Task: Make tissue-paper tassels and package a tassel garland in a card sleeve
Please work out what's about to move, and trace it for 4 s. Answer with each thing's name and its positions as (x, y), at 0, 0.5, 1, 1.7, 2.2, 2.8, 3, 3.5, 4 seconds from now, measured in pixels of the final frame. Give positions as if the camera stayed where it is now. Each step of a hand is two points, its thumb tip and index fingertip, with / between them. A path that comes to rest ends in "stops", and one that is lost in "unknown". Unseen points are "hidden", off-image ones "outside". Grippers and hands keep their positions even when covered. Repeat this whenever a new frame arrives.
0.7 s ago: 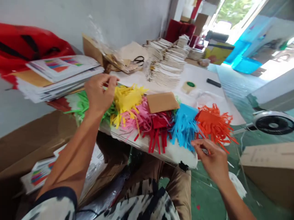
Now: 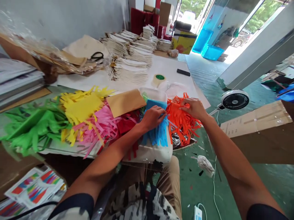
orange fringed tissue sheet (first tassel): (180, 112) (182, 110) (187, 133) outside (164, 166) (166, 162) (166, 162) (165, 158) (164, 158)
left hand: (166, 115)/(166, 115) (171, 109)/(173, 111) (179, 104)/(182, 104) outside (161, 159)/(163, 142) (162, 177)/(170, 165) (158, 173)/(165, 166) (156, 157)/(155, 158) (156, 154)/(152, 158)
right hand: (180, 107)/(182, 107) (186, 101)/(185, 103) unknown

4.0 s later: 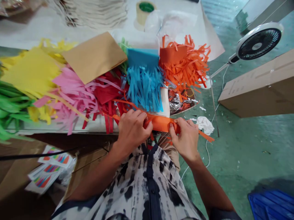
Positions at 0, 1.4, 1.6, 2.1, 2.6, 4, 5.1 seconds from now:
orange fringed tissue sheet (first tassel): (160, 123) (165, 124) (165, 125) (167, 132) (162, 129) (165, 132) (162, 131)
left hand: (148, 121)/(145, 125) (164, 142)/(169, 129) (158, 140)/(164, 127) (161, 146)/(165, 139) (150, 128)/(149, 129) (160, 138)/(165, 134) (152, 127)/(152, 126)
right hand: (172, 124)/(173, 126) (176, 143)/(173, 129) (167, 140)/(168, 128) (173, 139)/(171, 137) (175, 131)/(176, 131) (171, 137)/(170, 135) (174, 134)/(173, 130)

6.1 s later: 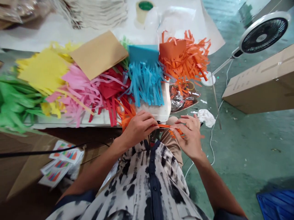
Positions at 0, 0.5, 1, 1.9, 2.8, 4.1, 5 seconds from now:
orange fringed tissue sheet (first tassel): (164, 126) (163, 126) (164, 126) (136, 134) (120, 92) (138, 94) (164, 135)
left hand: (159, 127)/(156, 127) (155, 123)/(152, 123) (156, 129)/(164, 127) (142, 116)/(143, 108) (103, 59)/(104, 62) (149, 88)/(152, 87) (179, 135)/(180, 135)
right hand: (173, 128)/(172, 128) (173, 127)/(174, 128) (171, 131)/(165, 127) (147, 107)/(145, 111) (141, 48)/(143, 46) (161, 90)/(168, 95) (188, 139)/(191, 144)

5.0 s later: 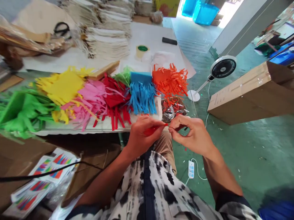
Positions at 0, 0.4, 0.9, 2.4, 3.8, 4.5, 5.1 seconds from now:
orange fringed tissue sheet (first tassel): (155, 128) (154, 135) (154, 134) (156, 131) (180, 86) hidden hidden
orange fringed tissue sheet (second tassel): hidden hidden hidden hidden (167, 77) (166, 76) (165, 56)
left hand: (164, 126)/(166, 127) (164, 134)/(167, 135) (165, 133)/(165, 134) (168, 135)/(166, 139) (158, 73)/(157, 73) (162, 67)/(159, 55) (164, 31)/(157, 36)
right hand: (171, 130)/(172, 132) (170, 135)/(170, 136) (168, 133)/(169, 135) (169, 134)/(169, 135) (171, 95)/(167, 92) (168, 59)/(166, 60) (173, 26)/(170, 31)

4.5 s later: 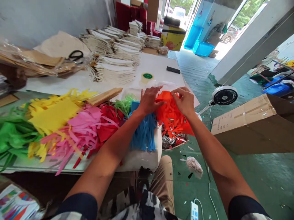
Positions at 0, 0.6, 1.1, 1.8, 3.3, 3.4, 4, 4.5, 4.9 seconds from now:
orange fringed tissue sheet (second tassel): (169, 107) (170, 99) outside (146, 174) (152, 166) (153, 168) (151, 167) (151, 166) (159, 170)
left hand: (166, 100)/(164, 88) (172, 83)/(163, 84) outside/(154, 204) (139, 169)/(140, 159) (145, 174)/(142, 170) (143, 171)/(140, 168) (142, 163)/(137, 169) (143, 165)/(143, 157) (153, 190)/(160, 174)
right hand: (173, 93)/(170, 93) (182, 80)/(178, 80) outside (161, 172)/(165, 170) (165, 174)/(163, 174) (165, 173)/(163, 174) (162, 170)/(164, 172) (162, 170)/(164, 171) (174, 175)/(172, 164)

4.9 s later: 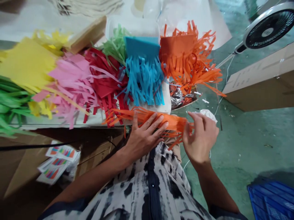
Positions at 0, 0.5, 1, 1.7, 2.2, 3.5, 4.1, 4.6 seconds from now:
orange fringed tissue sheet (second tassel): (168, 122) (156, 121) (163, 122) (162, 120) (155, 119) (161, 122) (156, 122) (162, 122)
left hand: (163, 137)/(169, 125) (139, 129)/(141, 127) (157, 127)/(157, 125) (152, 116)/(149, 116) unknown
right hand: (185, 125)/(183, 115) (171, 132)/(168, 124) (175, 128)/(174, 127) (173, 120)/(177, 122) (177, 131)/(172, 125) (173, 122)/(175, 124) (172, 130)/(167, 125) (168, 125)/(167, 123)

